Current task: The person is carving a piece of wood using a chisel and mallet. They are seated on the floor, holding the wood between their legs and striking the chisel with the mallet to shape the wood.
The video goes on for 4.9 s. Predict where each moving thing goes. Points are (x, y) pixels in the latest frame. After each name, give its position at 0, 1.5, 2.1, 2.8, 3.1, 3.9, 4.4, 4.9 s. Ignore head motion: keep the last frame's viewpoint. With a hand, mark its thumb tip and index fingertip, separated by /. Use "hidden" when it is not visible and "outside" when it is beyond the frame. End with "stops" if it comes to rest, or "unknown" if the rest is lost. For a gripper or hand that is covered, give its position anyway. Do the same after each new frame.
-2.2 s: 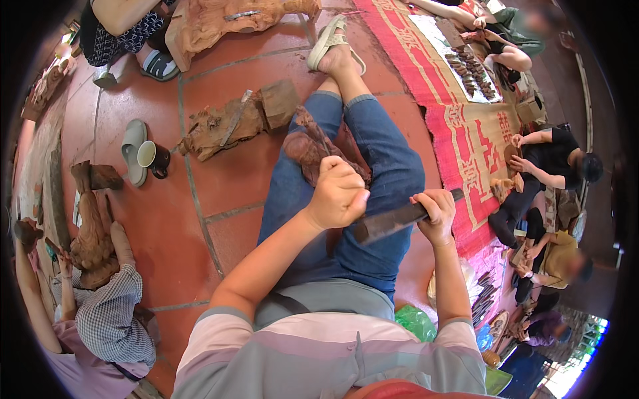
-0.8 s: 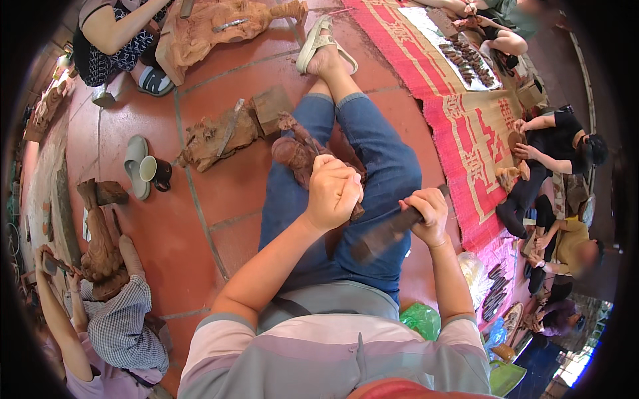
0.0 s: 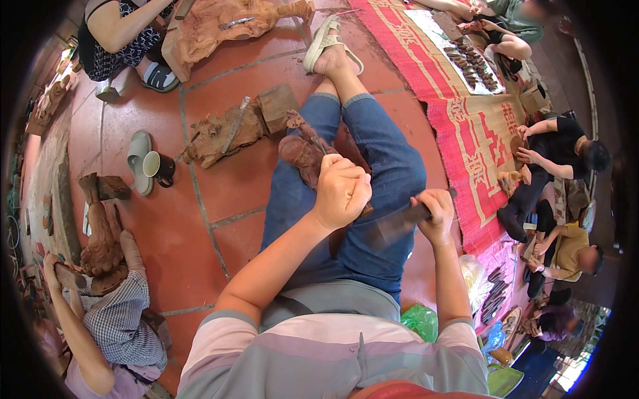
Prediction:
wood-handled chisel: (344, 180) (343, 178) (337, 176) (332, 178) (338, 183) (330, 179) (332, 184) (333, 176)
left hand: (367, 178)/(359, 198) (374, 189)/(367, 203) (360, 187)/(354, 202) (356, 189)/(349, 201) (371, 200)/(360, 206) (350, 187)/(343, 202) (359, 200)/(348, 207) (353, 182)/(347, 200)

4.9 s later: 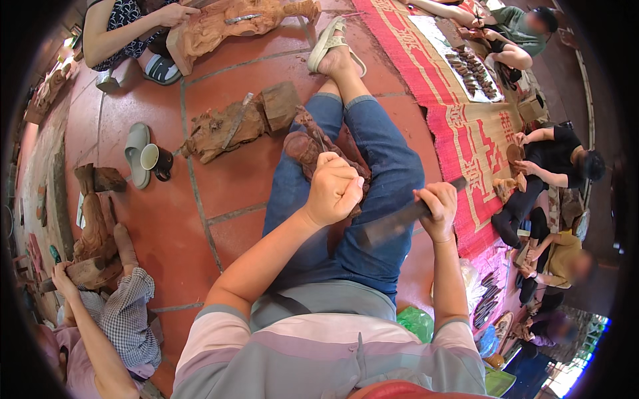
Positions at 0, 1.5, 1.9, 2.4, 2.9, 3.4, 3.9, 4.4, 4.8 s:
wood-handled chisel: (336, 176) (343, 166) (345, 163) (352, 166) (346, 164) (357, 165) (349, 157) (352, 157) (364, 153)
dark wooden bar mallet: (409, 214) (408, 219) (408, 215) (410, 209) (405, 206) (411, 211) (413, 194) (412, 195) (415, 200)
left hand: (357, 182)/(349, 200) (371, 164)/(363, 186) (374, 161)/(365, 183) (386, 165)/(375, 184) (374, 161)/(368, 184) (390, 170)/(377, 190) (381, 146)/(371, 170) (387, 147)/(375, 167) (403, 152)/(386, 170)

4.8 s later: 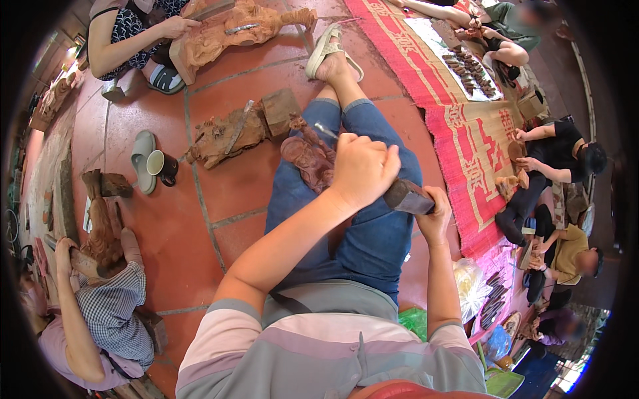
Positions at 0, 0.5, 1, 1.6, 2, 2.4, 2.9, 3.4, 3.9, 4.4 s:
wood-handled chisel: (357, 152) (350, 150) (370, 169) (313, 168) (307, 166) (267, 209) (268, 190) (277, 183) (296, 166) (311, 117)
dark wooden bar mallet: (413, 199) (415, 185) (425, 192) (401, 202) (407, 205) (412, 208) (419, 216) (407, 239) (405, 253) (402, 266)
reddish-brown carved wooden statue: (323, 171) (323, 171) (323, 171) (332, 172) (325, 167) (328, 170) (324, 168) (325, 167) (346, 163) (362, 147)
left hand: (395, 149)/(380, 168) (383, 135)/(372, 159) (422, 175)/(390, 182) (328, 173)/(296, 129) (325, 170)/(294, 126) (298, 199)/(287, 197) (288, 147)/(286, 145) (292, 139)/(289, 142) (320, 119)/(311, 126) (352, 81)/(344, 87)
right hand: (416, 197)/(423, 190) (415, 203)/(422, 185) (409, 213)/(421, 198) (391, 224)/(398, 204) (395, 225)/(398, 208) (398, 224)/(402, 208) (407, 224)/(409, 210) (398, 244)/(408, 237) (388, 243)/(395, 240) (400, 252)/(403, 249)

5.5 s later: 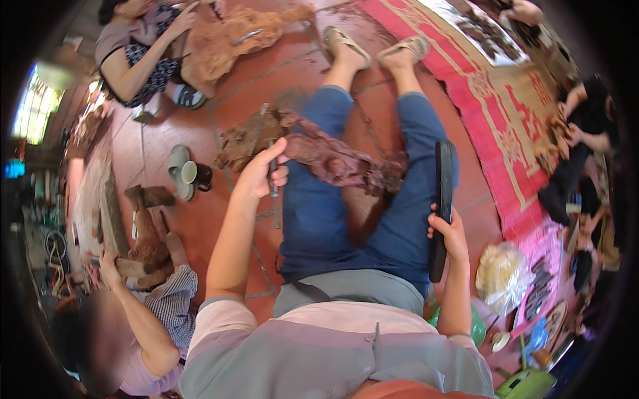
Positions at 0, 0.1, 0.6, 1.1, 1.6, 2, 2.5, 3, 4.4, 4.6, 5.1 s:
wood-handled chisel: (274, 178) (274, 178) (279, 167) (265, 173) (270, 174) (259, 142) (254, 155) (383, 229) (455, 227) (459, 230) (457, 234)
dark wooden bar mallet: (442, 207) (438, 209) (435, 202) (431, 203) (431, 206) (429, 207) (456, 201) hidden hidden hidden hidden
reddish-brown carved wooden statue: (341, 163) (341, 163) (336, 161) (336, 161) (336, 164) (336, 163) (336, 160) (337, 163) (372, 133) (375, 133) (358, 154)
left hand: (278, 139)/(286, 150) (277, 139)/(290, 145) (303, 151)/(304, 138) (270, 138)/(280, 137) (296, 149)/(291, 135) (286, 121)/(281, 111) (270, 129)/(266, 119) (387, 241)/(397, 218) (353, 70)/(339, 56) (361, 73)/(352, 62) (325, 108)/(308, 100)
right hand: (430, 217)/(432, 207) (426, 217)/(430, 208) (429, 211)/(433, 204) (423, 213)/(428, 207) (424, 218)/(426, 204) (421, 217)/(424, 202) (446, 206)/(448, 198) (442, 205)/(448, 203) (452, 222)/(447, 214) (455, 225)/(454, 217) (449, 238)/(457, 225)

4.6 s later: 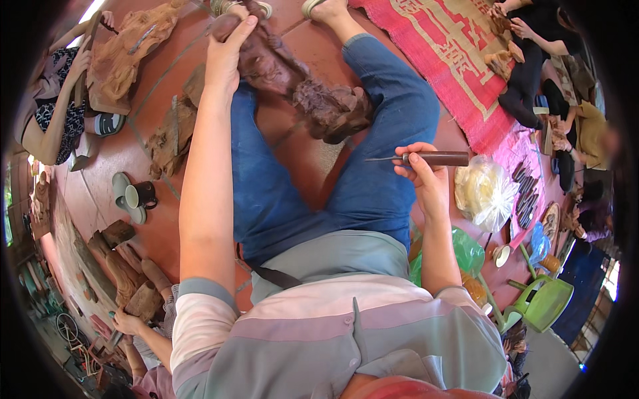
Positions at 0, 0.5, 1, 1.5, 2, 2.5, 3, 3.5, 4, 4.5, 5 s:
wood-handled chisel: (419, 159) (417, 163) (428, 156) (494, 164) (555, 86) (295, 41) (293, 75) (284, 86) (268, 79) (284, 149) (304, 150)
dark wooden bar mallet: hidden hidden hidden hidden (368, 115) (368, 115) (368, 115) (368, 115) (368, 115) (402, 128) (418, 129)
reddish-brown carved wooden statue: (292, 80) (279, 108) (276, 117) (208, 126) (202, 120) (217, 127) (223, 121) (227, 120) (215, 114) stops
left hand: (252, 23)/(242, 16) (222, 74)/(205, 73) (216, 92)/(199, 93) (151, 89)/(142, 84) (144, 77)/(141, 73) (152, 86)/(159, 91) (166, 62)/(176, 65) (179, 55)/(192, 54) (189, 89)/(194, 81) (304, 144)/(295, 123) (322, 149)/(320, 125)
right hand: (413, 154)/(409, 145) (410, 170)/(415, 153) (424, 161)/(429, 145) (492, 164)/(493, 147) (555, 78)/(547, 57) (285, 45)/(281, 43) (286, 81)/(282, 78) (277, 95)/(273, 86) (262, 101)/(258, 88) (401, 116)/(410, 98) (412, 152)/(419, 143)

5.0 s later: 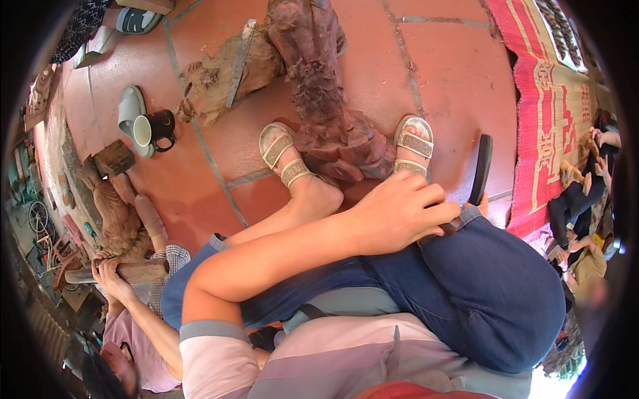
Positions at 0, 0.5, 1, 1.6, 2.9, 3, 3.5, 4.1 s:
wood-handled chisel: (419, 221) (365, 195) (365, 187) (361, 186) (358, 186) (360, 186) (362, 195) (370, 171)
dark wooden bar mallet: (478, 185) (445, 162) (447, 189) (449, 198) (442, 188) (442, 184) (439, 190) (441, 185)
left hand: (438, 235)/(452, 212) (404, 220)/(386, 221) (396, 179)/(384, 201) (395, 186)/(379, 205) (391, 189)/(372, 206) (395, 185)/(377, 201) (407, 203)/(392, 210) (410, 162)/(394, 181)
right hand: (463, 202)/(471, 195) (454, 160)/(460, 146) (452, 157)/(459, 149) (450, 162)/(456, 152) (446, 164)/(451, 156) (444, 163)/(449, 154) (442, 166)/(447, 155) (442, 159)/(448, 152)

